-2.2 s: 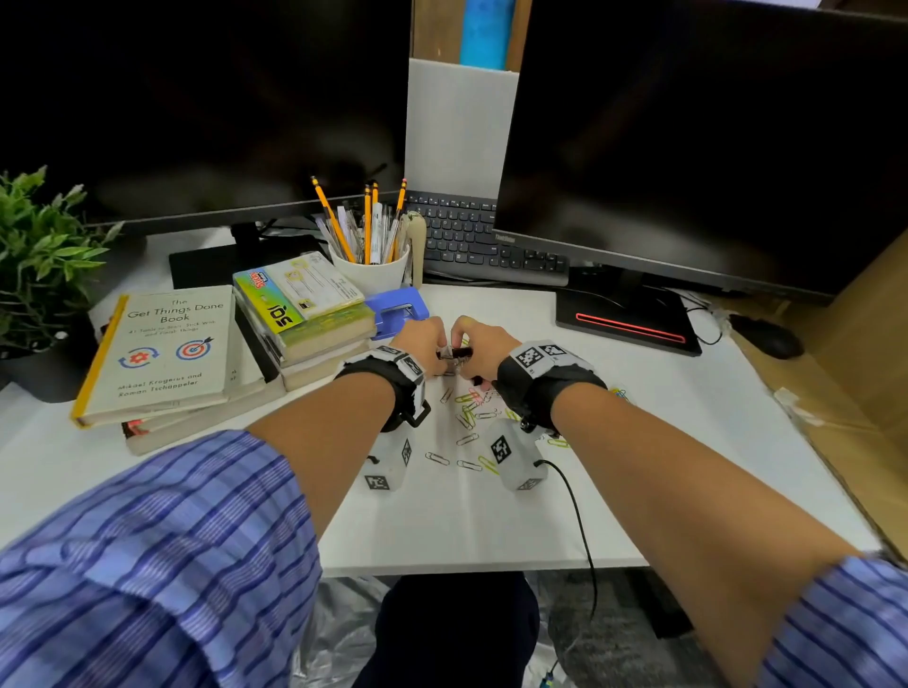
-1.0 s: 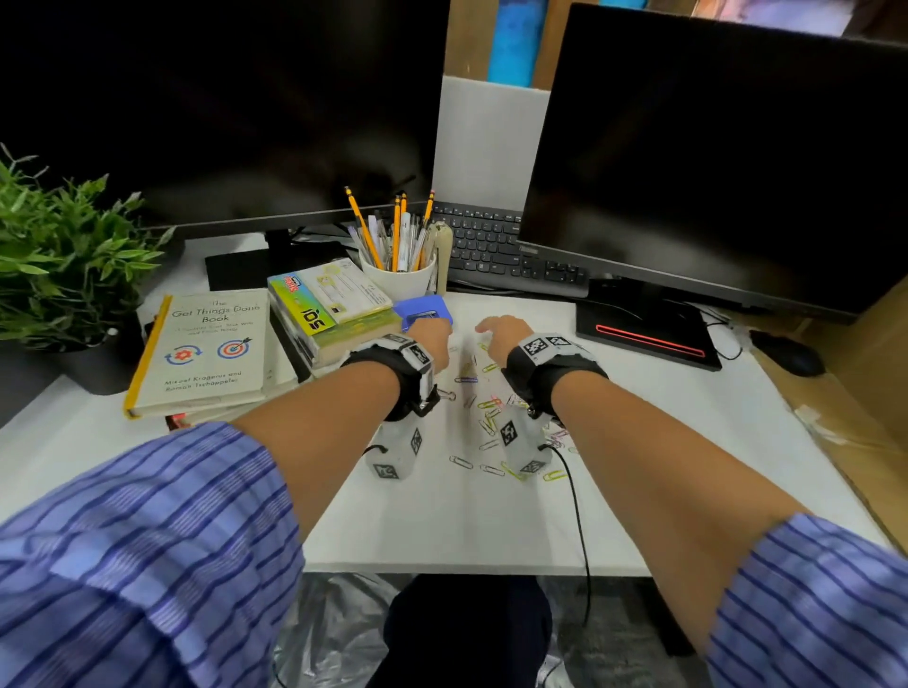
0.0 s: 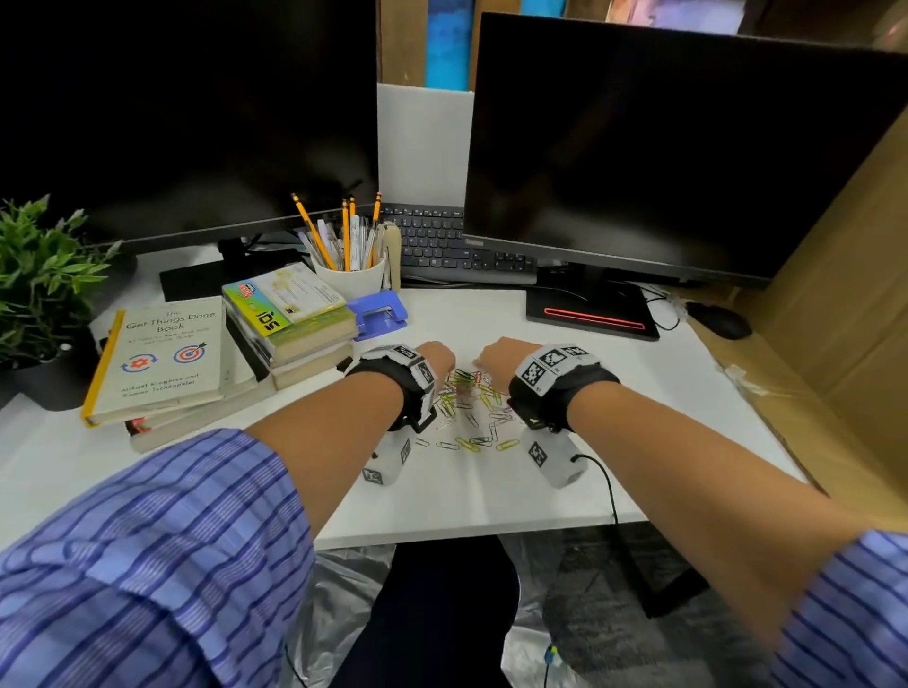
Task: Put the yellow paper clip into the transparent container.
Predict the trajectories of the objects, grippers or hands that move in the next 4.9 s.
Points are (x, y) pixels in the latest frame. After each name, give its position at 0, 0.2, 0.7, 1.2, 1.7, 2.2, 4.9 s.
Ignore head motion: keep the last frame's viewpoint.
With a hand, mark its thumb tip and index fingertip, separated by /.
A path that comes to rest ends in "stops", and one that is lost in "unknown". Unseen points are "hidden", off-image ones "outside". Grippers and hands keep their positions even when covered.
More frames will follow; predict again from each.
bunch of colored paper clips: (468, 397) (473, 405) (466, 415) (482, 419) (498, 397) (550, 387) hidden
left hand: (436, 381)/(444, 361) (441, 392)/(455, 370) (423, 404)/(437, 392) (460, 433)/(463, 388) (469, 399)/(471, 386) (477, 393)/(474, 384) (440, 423)/(426, 394)
right hand: (503, 383)/(485, 371) (501, 395)/(485, 402) (501, 402)/(473, 382) (500, 423)/(483, 407) (499, 393)/(491, 389) (552, 384)/(543, 378) (495, 396)/(486, 361)

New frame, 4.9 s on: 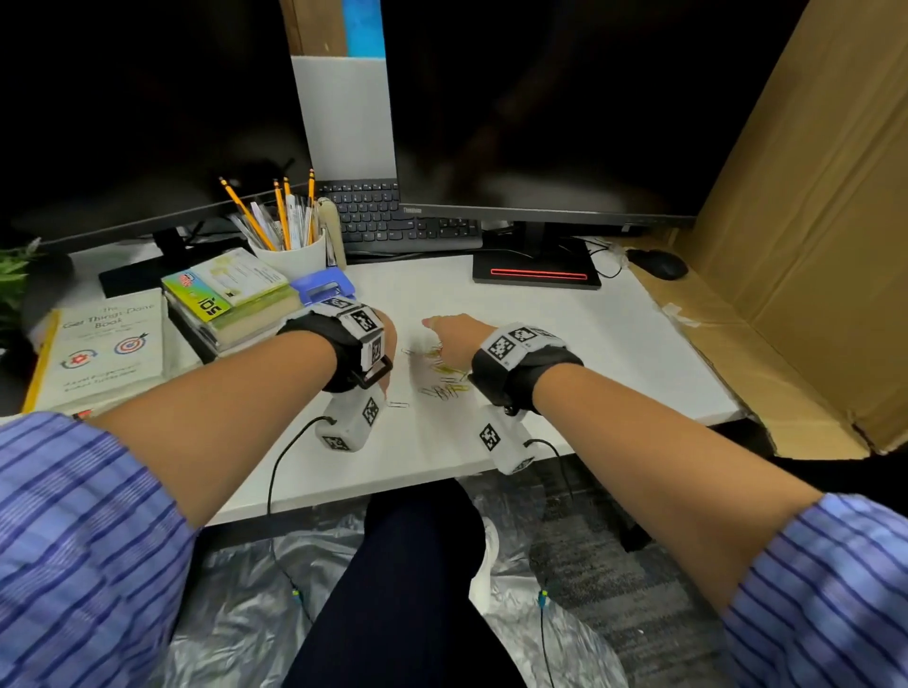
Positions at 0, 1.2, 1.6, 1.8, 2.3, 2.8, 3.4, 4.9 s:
small bunch of colored paper clips: (445, 380) (442, 376) (448, 363) (477, 337) (500, 337) hidden hidden hidden
left hand: (390, 384)/(376, 360) (438, 391)/(423, 373) (441, 362)/(436, 355) (470, 334)/(462, 329) (492, 326)/(492, 322) (480, 335)/(483, 335) (479, 327)/(490, 328) (451, 390)/(425, 355)
right hand: (442, 354)/(432, 323) (441, 389)/(448, 381) (453, 360)/(457, 360) (479, 332)/(480, 331) (519, 337)/(505, 332) (526, 326)/(514, 326) (549, 346)/(541, 342) (481, 342)/(473, 341)

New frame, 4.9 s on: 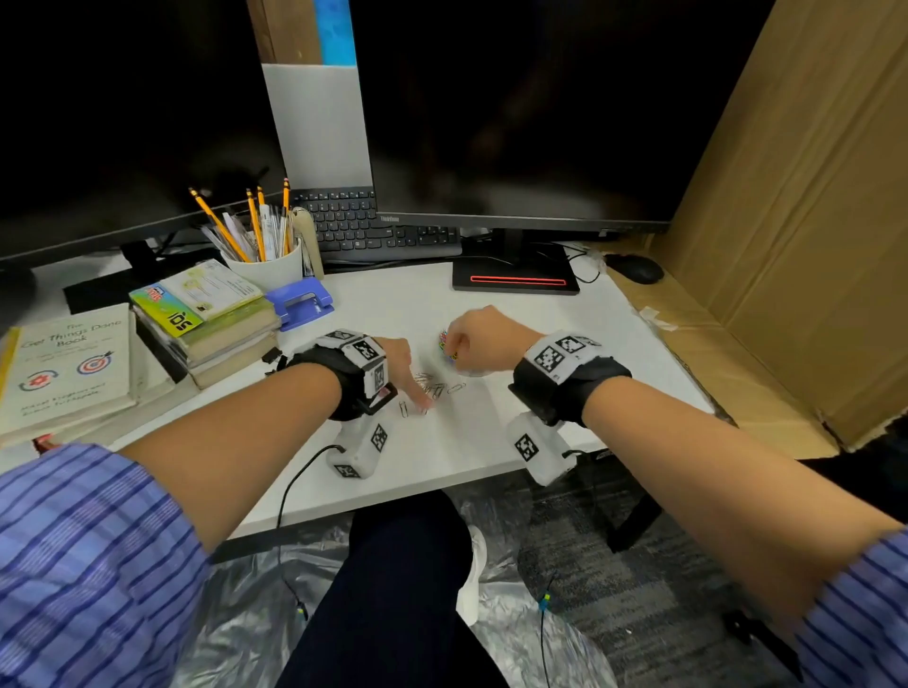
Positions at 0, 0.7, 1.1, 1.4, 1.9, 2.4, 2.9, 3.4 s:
left hand: (430, 402)/(404, 366) (422, 406)/(401, 390) (427, 406)/(413, 395) (415, 398)/(410, 392) (447, 337)/(451, 331) (440, 330)/(446, 327) (416, 405)/(406, 382) (428, 400)/(416, 394)
right hand: (459, 352)/(451, 351) (421, 406)/(423, 392) (424, 393)/(426, 389) (448, 349)/(463, 351) (479, 338)/(482, 334) (494, 322)/(493, 329) (416, 401)/(424, 402) (436, 399)/(442, 397)

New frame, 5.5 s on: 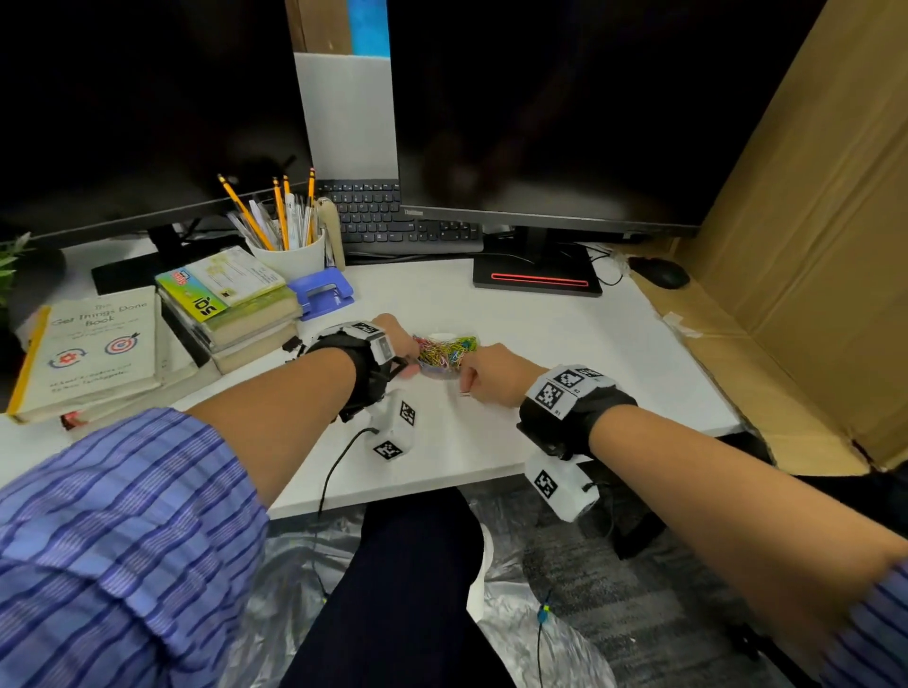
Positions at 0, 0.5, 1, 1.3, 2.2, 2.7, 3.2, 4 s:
bunch of black binder clips: (294, 346) (294, 346) (294, 346) (294, 346) (310, 357) (297, 357) (313, 314) (395, 334)
right hand: (471, 384)/(468, 391) (485, 390)/(495, 389) (479, 367)/(496, 367) (455, 348)/(471, 346) (342, 374)/(315, 339) (318, 384)/(308, 369) (324, 342)/(323, 337) (418, 329)/(406, 323)

